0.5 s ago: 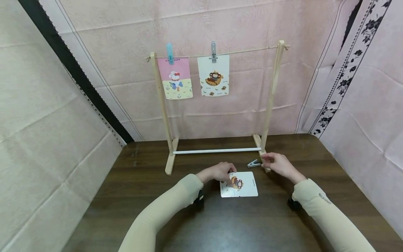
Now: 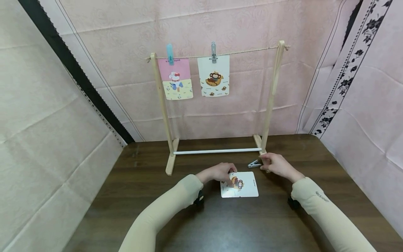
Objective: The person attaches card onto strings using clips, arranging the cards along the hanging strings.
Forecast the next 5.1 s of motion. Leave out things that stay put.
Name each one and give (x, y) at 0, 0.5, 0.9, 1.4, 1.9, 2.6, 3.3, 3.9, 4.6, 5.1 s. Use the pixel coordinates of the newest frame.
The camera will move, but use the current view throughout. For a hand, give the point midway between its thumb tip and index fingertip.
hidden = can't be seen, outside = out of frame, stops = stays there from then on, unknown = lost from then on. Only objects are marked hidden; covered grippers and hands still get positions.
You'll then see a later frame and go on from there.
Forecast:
white monkey picture card: (240, 184) (240, 184) (240, 183) (239, 183) (238, 182) (240, 181) (241, 172) (242, 161) (247, 146) (250, 135)
grey plastic clip: (254, 165) (255, 164) (255, 164) (254, 165) (255, 164) (259, 162) (263, 162) (269, 160) stops
left hand: (234, 179) (233, 178) (234, 178) (233, 178) (233, 177) (235, 176) (236, 168) (236, 157) (241, 140) (243, 129)
right hand: (259, 162) (256, 163) (256, 163) (256, 165) (257, 164) (262, 162) (266, 161) (270, 159) stops

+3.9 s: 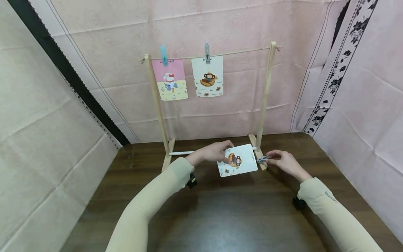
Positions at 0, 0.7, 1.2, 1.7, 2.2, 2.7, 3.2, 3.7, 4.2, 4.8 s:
white monkey picture card: (237, 160) (241, 145) (244, 134) (246, 120) (244, 108) (245, 102) (245, 91) (246, 86) (247, 83) (248, 80)
grey plastic clip: (264, 159) (267, 159) (267, 159) (266, 159) (266, 159) (266, 159) (267, 159) (267, 158) (268, 158) (273, 149)
left hand: (231, 156) (235, 139) (237, 129) (235, 116) (231, 106) (233, 102) (233, 96) (236, 92) (237, 89) (238, 86)
right hand: (265, 158) (267, 157) (266, 156) (266, 156) (266, 156) (266, 156) (267, 157) (266, 156) (268, 156) (274, 146)

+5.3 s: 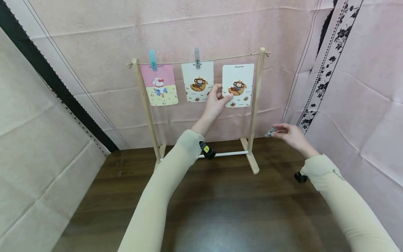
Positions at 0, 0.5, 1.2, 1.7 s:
grey plastic clip: (271, 132) (278, 106) (284, 66) (295, 33)
right hand: (271, 130) (278, 104) (284, 64) (298, 31)

